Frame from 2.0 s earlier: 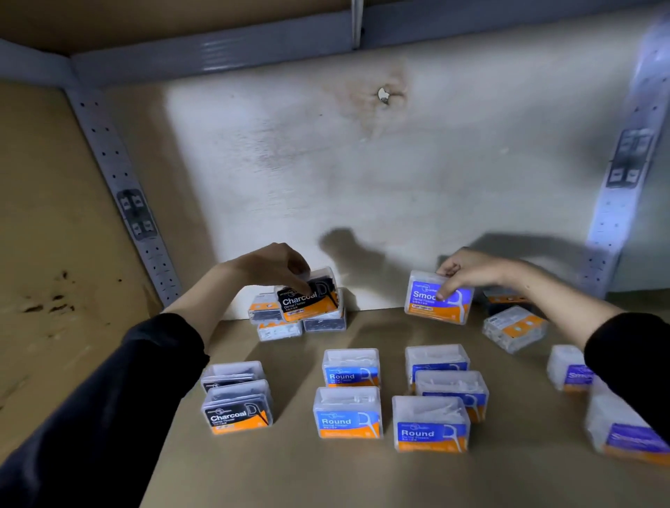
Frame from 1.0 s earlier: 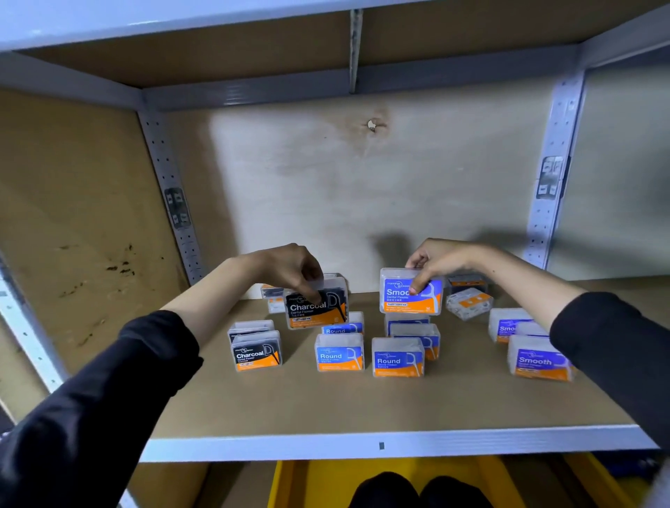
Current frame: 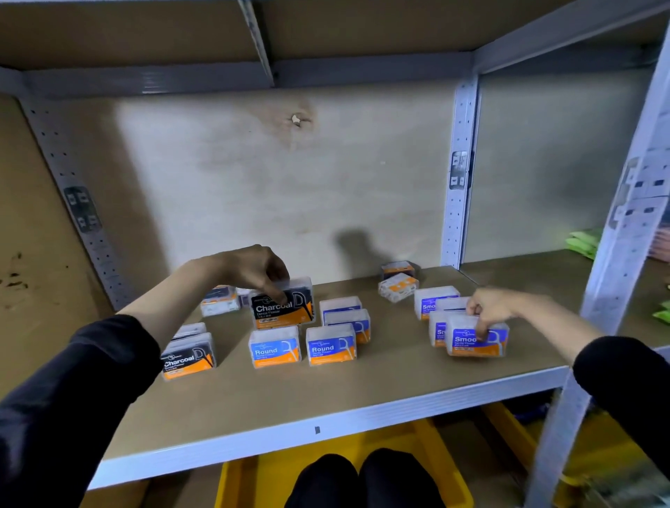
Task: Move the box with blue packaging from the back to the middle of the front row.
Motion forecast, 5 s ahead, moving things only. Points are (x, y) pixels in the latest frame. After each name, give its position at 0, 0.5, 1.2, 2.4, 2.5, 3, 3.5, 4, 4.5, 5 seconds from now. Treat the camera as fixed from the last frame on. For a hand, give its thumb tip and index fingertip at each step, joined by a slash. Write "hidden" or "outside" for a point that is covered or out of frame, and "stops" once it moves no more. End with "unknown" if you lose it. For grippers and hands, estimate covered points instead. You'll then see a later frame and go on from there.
black Charcoal floss pick box: (283, 306) (276, 311) (181, 346) (172, 384) (173, 382) (172, 377) stops
purple Smooth floss pick box: (477, 336) (472, 344) stops
black Charcoal floss pick box: (218, 293) (218, 293) (218, 293) (218, 293) (218, 293) (218, 293) (218, 293) (220, 286) (218, 288) (215, 277)
purple Smooth floss pick box: hidden hidden (254, 281) (254, 281) (254, 281) (254, 281) (254, 281) (249, 282) (263, 278) (287, 265)
left hand: (285, 298)/(285, 288) (278, 304)/(281, 293) (185, 337)/(189, 320) (171, 380)/(175, 356) (173, 377)/(175, 354) (179, 344)/(182, 328) (201, 288)/(206, 273) (214, 306)/(215, 281) (209, 298)/(210, 289) (211, 269)/(209, 273)
right hand: (480, 341)/(478, 328) (472, 349)/(472, 336) (272, 374)/(268, 361) (223, 405)/(228, 377) (223, 404)/(228, 377) (222, 398)/(222, 370) (248, 290)/(243, 279) (262, 296)/(258, 271) (270, 281)/(269, 273) (294, 260)/(293, 259)

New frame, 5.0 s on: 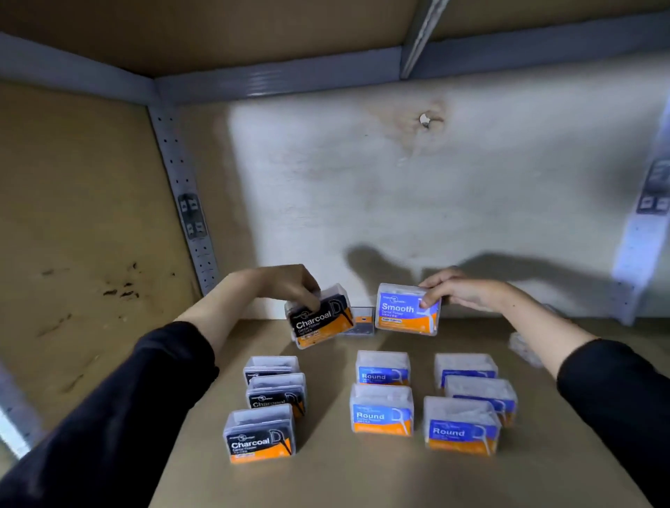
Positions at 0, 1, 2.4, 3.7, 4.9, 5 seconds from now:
black Charcoal floss pick box: (320, 316) (361, 370) (252, 473) stops
purple Smooth floss pick box: (407, 310) (467, 359) (467, 374) outside outside outside
left hand: (316, 307)/(314, 310) (362, 359)/(360, 355) (246, 448)/(258, 421) (578, 475)/(554, 431) stops
right hand: (423, 310)/(410, 299) (483, 357)/(467, 337) (483, 373)/(465, 351) outside outside outside

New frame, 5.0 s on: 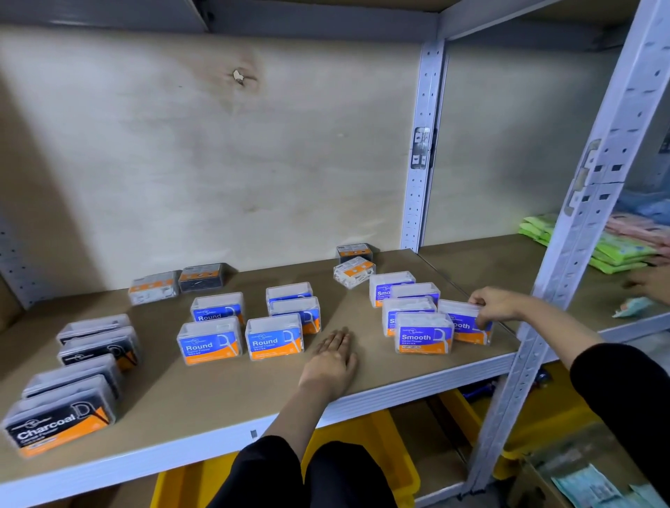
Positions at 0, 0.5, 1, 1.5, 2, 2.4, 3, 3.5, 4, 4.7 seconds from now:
black Charcoal floss pick box: (354, 252) (354, 252) (354, 252) (354, 248) (355, 252) (336, 253) (327, 255) (300, 238) (263, 277) (175, 304)
blue Round floss pick box: (354, 272) (354, 272) (354, 272) (352, 273) (351, 275) (355, 269) (356, 263) (358, 239) (342, 264) (282, 324)
left hand: (355, 349)/(349, 326) (356, 348)/(351, 326) (348, 251)/(350, 242) (339, 247)/(345, 248) (345, 256)/(354, 260) (324, 247)/(323, 254) (321, 253)/(318, 246) (295, 240)/(290, 234) (251, 273)/(256, 255) (164, 303)/(170, 278)
right hand: (479, 328)/(472, 317) (449, 288)/(446, 280) (375, 257)/(371, 249) (358, 270)/(346, 260) (360, 276)/(349, 262) (353, 258)/(357, 261) (355, 261)/(357, 252) (359, 241)/(359, 231) (343, 262)/(339, 251) (282, 327)/(275, 312)

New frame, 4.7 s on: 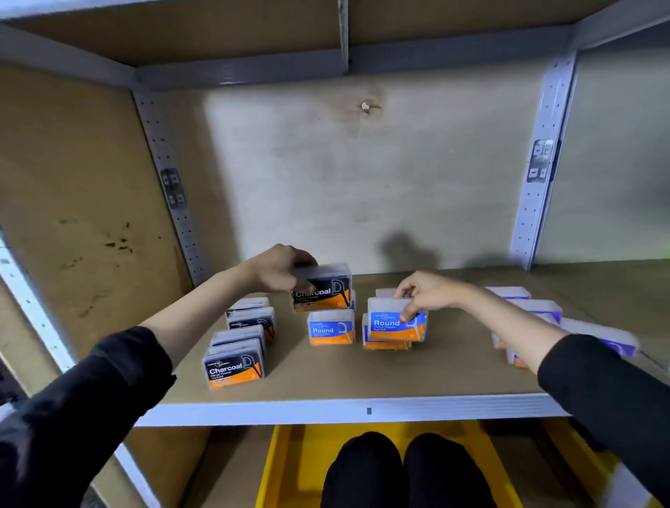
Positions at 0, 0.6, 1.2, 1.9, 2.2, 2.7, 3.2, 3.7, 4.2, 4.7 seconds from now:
black Charcoal floss pick box: (321, 288) (299, 296) (284, 300) (162, 345) (164, 355) (175, 362) stops
blue Round floss pick box: (397, 319) (379, 346) stops
left hand: (314, 286)/(315, 269) (291, 292)/(292, 271) (275, 296)/(277, 275) (154, 347)/(155, 331) (158, 357)/(156, 340) (166, 365)/(164, 348) (166, 361)/(164, 342) (199, 288)/(203, 272) (264, 267)/(268, 256) (283, 288)/(282, 277)
right hand: (400, 320)/(393, 307) (379, 346)/(377, 326) (360, 335)/(359, 320) (285, 370)/(285, 350) (279, 375)/(286, 353) (279, 375)/(287, 350) (272, 374)/(285, 350) (279, 332)/(277, 328) (317, 275)/(315, 267) (316, 279)/(318, 274)

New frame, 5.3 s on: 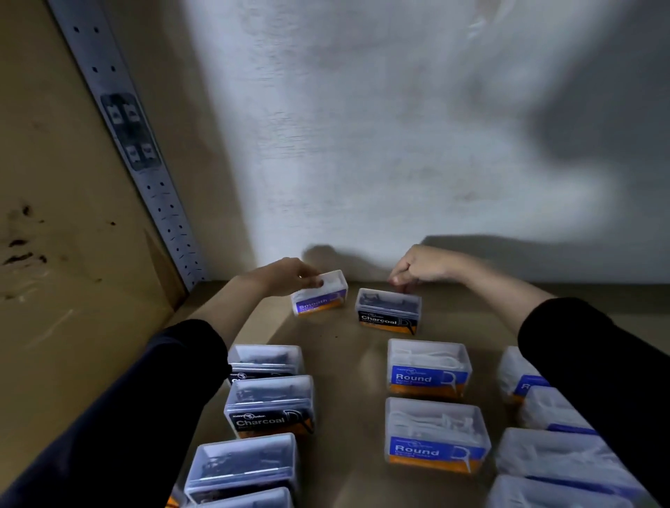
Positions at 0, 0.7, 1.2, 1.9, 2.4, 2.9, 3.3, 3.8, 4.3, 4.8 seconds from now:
purple Smooth floss pick box: (319, 293) (318, 289) (335, 281) (295, 443) (157, 501) (122, 504) (157, 493) (218, 480) (564, 479) outside
black Charcoal floss pick box: (388, 311) (398, 292) (460, 287) (495, 378) outside outside outside outside outside outside
left hand: (321, 280)/(321, 278) (313, 292)/(315, 268) (344, 286)/(332, 248) (291, 441)/(300, 348) (142, 505)/(182, 384) (108, 505)/(150, 387) (147, 488)/(180, 375) (214, 472)/(239, 356) (556, 457)/(540, 374) outside
right hand: (394, 282)/(389, 284) (390, 300)/(399, 289) (455, 291)/(458, 278) (503, 409)/(471, 370) outside/(327, 507) outside outside/(257, 502) outside outside outside

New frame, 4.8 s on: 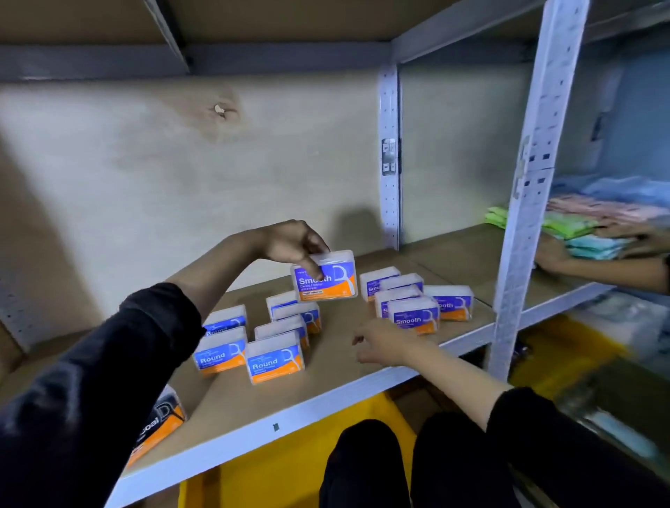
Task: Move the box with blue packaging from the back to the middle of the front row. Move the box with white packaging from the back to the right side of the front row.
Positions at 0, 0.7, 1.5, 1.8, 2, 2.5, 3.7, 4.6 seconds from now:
purple Smooth floss pick box: (325, 277) (346, 292) (355, 305) stops
left hand: (320, 275)/(328, 261) (343, 292)/(344, 280) (352, 304)/(353, 287) (352, 302)/(354, 283) (353, 301)/(354, 283) (346, 296)/(347, 279) (315, 280)/(319, 268) (354, 296)/(350, 285)
right hand: (355, 353)/(351, 340) (344, 362)/(350, 334) (352, 360)/(348, 334) (342, 360)/(349, 335) (345, 362)/(349, 334) (343, 362)/(348, 335) (366, 306)/(364, 298) (373, 281)/(368, 274)

